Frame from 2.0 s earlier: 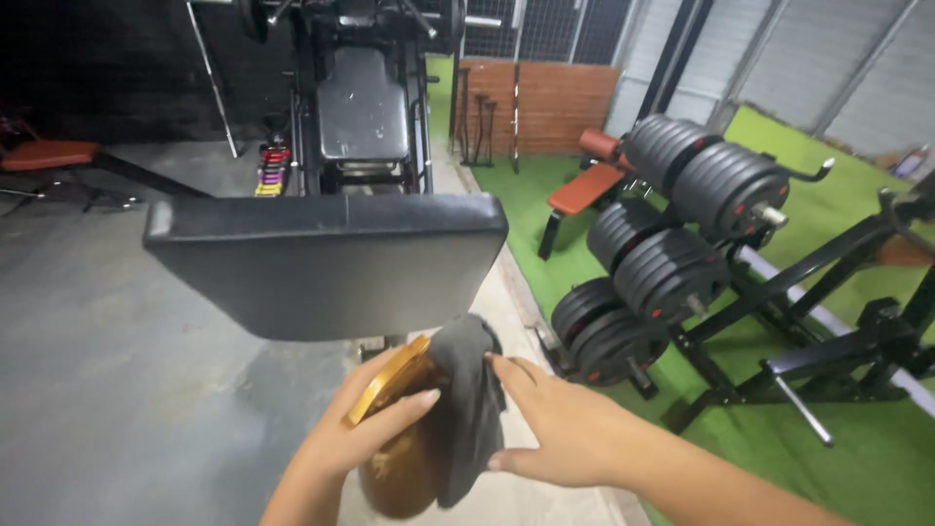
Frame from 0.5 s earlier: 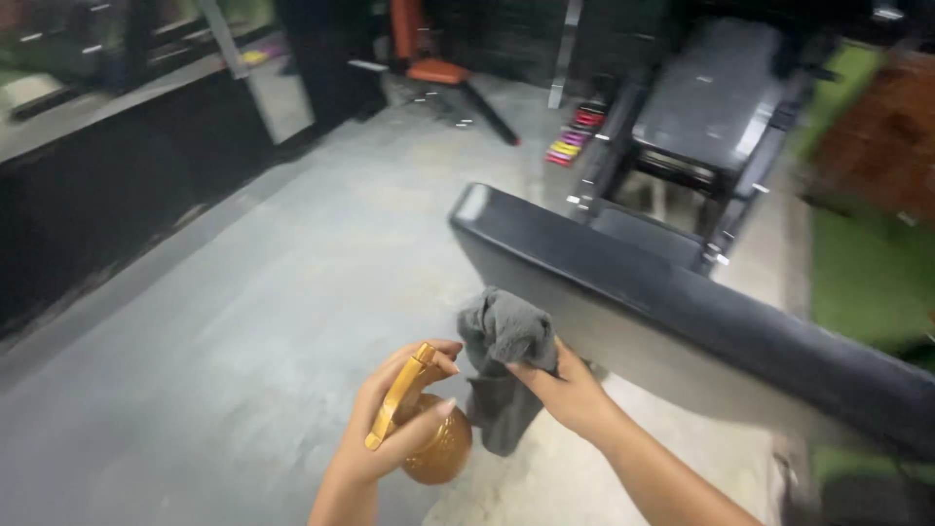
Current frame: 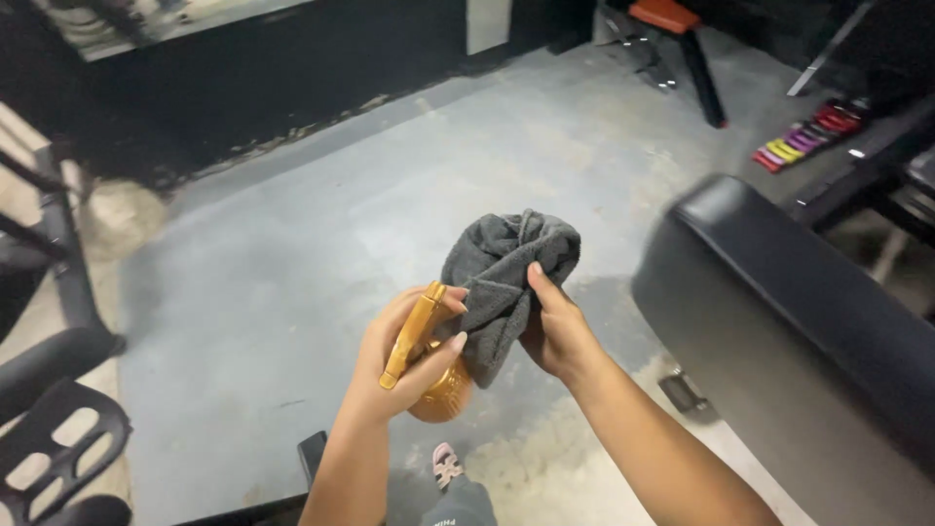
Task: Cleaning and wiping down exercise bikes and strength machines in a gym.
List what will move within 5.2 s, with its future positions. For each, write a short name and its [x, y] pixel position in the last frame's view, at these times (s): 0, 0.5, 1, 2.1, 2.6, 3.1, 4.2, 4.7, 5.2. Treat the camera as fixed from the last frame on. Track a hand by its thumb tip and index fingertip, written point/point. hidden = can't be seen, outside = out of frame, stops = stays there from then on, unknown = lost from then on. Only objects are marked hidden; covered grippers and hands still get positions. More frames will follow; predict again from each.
amber spray bottle: [434, 368] [338, 254] [305, 196] [98, 85] outside outside outside outside outside
dark gray cleaning cloth: [507, 281] [386, 211] [332, 164] [157, 85] [58, 56] outside outside outside outside
left hand: [457, 340]/[455, 312] [363, 241]/[353, 210] [324, 176]/[318, 167] [109, 67]/[97, 61] outside outside outside outside outside
right hand: [538, 264]/[504, 259] [402, 191]/[376, 205] [335, 161]/[331, 166] [161, 82]/[159, 90] [57, 48]/[54, 51] outside outside outside outside

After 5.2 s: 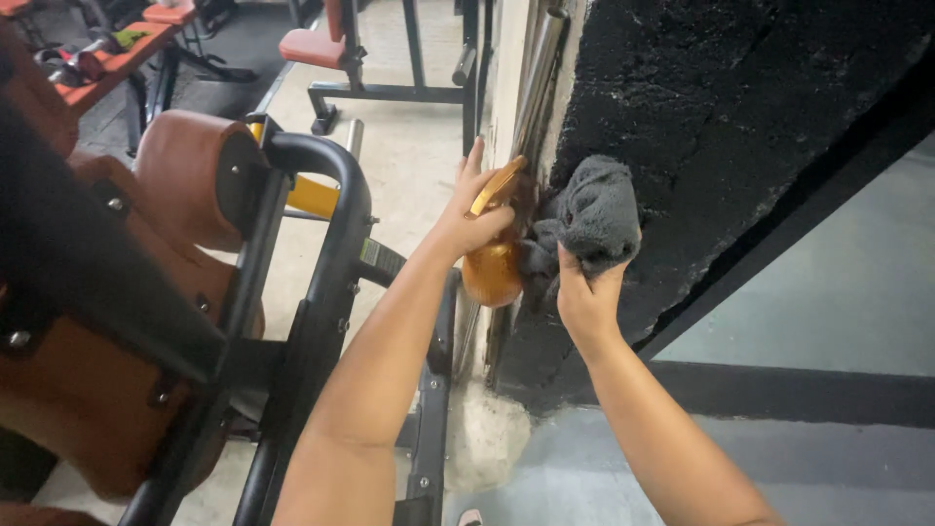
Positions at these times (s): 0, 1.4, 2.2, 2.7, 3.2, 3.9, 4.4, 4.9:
amber spray bottle: [494, 245] [481, 390] outside outside outside [212, 366] [210, 334] [207, 338]
dark gray cleaning cloth: [587, 222] [557, 173] [794, 376] [648, 414] [515, 424] [353, 428] [352, 394] [365, 395]
long chrome bar: [514, 168] [490, 304] [635, 470] [601, 490] [523, 474] [390, 461] [380, 425] [389, 423]
left hand: [504, 212]/[505, 167] [502, 359]/[515, 310] outside/[669, 490] outside/[619, 496] [444, 523]/[446, 479] [208, 340]/[190, 318] [242, 322]/[195, 314] [237, 354]/[191, 363]
right hand: [563, 244]/[601, 211] [573, 168]/[581, 172] [771, 393]/[817, 302] [637, 412]/[642, 392] [493, 427]/[504, 412] [333, 428]/[350, 395] [332, 393]/[342, 372] [345, 394]/[357, 366]

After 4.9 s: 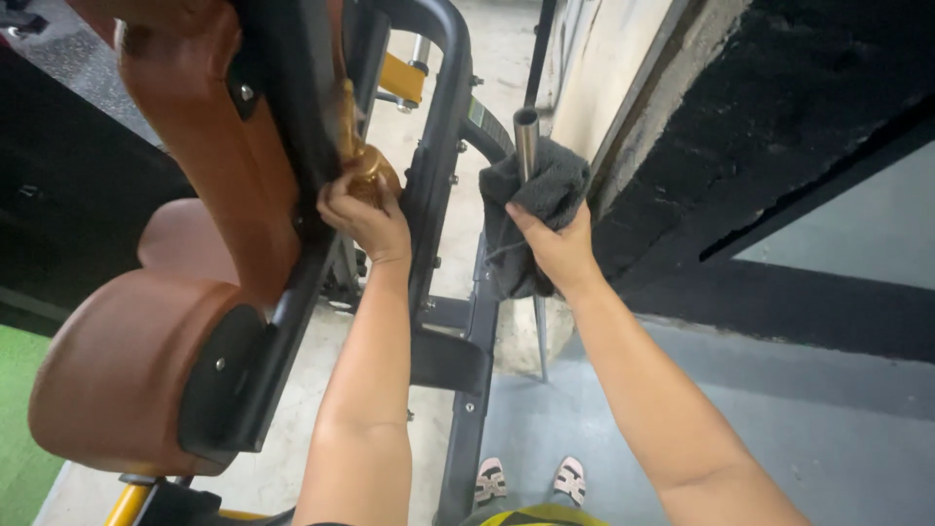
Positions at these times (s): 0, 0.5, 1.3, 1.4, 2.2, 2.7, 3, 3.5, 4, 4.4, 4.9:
dark gray cleaning cloth: [530, 212] [540, 216] [586, 271] [587, 309] [629, 174] [609, 195] [625, 206] [623, 259] [631, 326] [648, 319] [674, 398]
long chrome bar: [535, 251] [545, 260] [580, 263] [588, 271] [604, 299] [589, 295] [599, 304] [615, 274] [628, 312] [643, 282] [656, 336]
left hand: [382, 180]/[349, 178] [393, 182]/[341, 192] [604, 219]/[591, 197] [613, 230]/[599, 204] [609, 252]/[600, 240] [593, 248]/[587, 230] [568, 305]/[556, 290] [634, 297]/[587, 246] [651, 334]/[636, 302] [674, 296]/[654, 272] [644, 242]/[644, 243]
right hand: [512, 210]/[525, 184] [521, 214]/[537, 187] [554, 274]/[575, 237] [568, 297]/[587, 262] [655, 152]/[639, 131] [588, 199]/[599, 174] [607, 202]/[617, 189] [591, 266]/[596, 251] [596, 328]/[599, 313] [610, 323]/[617, 294] [655, 393]/[659, 368]

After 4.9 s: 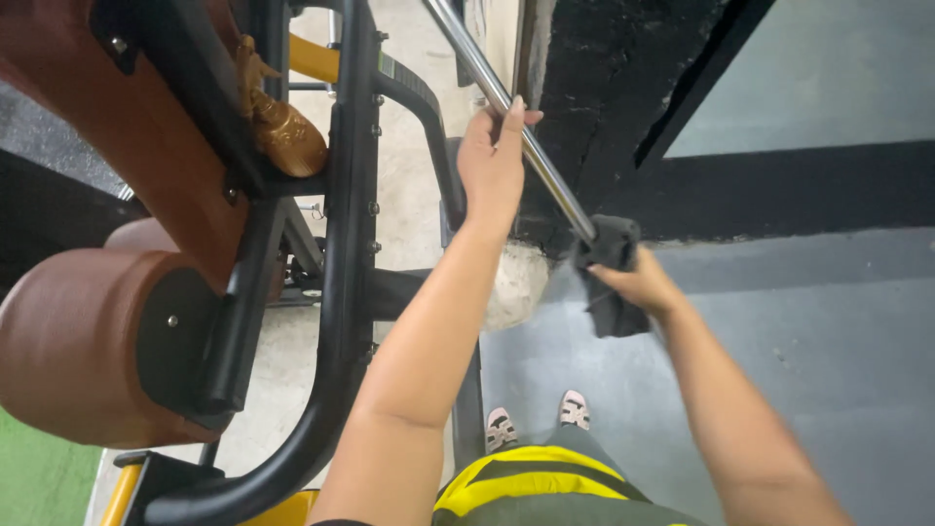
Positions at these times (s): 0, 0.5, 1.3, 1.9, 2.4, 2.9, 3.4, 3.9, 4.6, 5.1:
dark gray cleaning cloth: [611, 272] [707, 275] [783, 216] [627, 190] [607, 145] [590, 120] [585, 143] [569, 168] [557, 57] [552, 58]
long chrome bar: [570, 207] [657, 231] [708, 220] [610, 195] [570, 173] [549, 162] [547, 183] [536, 199] [543, 191] [541, 182]
left hand: [518, 104]/[524, 111] [570, 173]/[551, 182] [641, 242]/[653, 211] [585, 254]/[548, 214] [550, 267]/[524, 243] [548, 229]/[525, 208] [559, 230]/[531, 191] [537, 206]/[529, 189] [565, 189]/[563, 179] [567, 178]/[560, 183]
right hand: [592, 271]/[594, 250] [695, 272]/[693, 227] [734, 226]/[710, 210] [580, 231]/[584, 228] [557, 207]/[567, 206] [536, 182]/[539, 176] [539, 196]/[540, 190] [526, 209]/[524, 200] [533, 102]/[546, 42] [568, 86]/outside

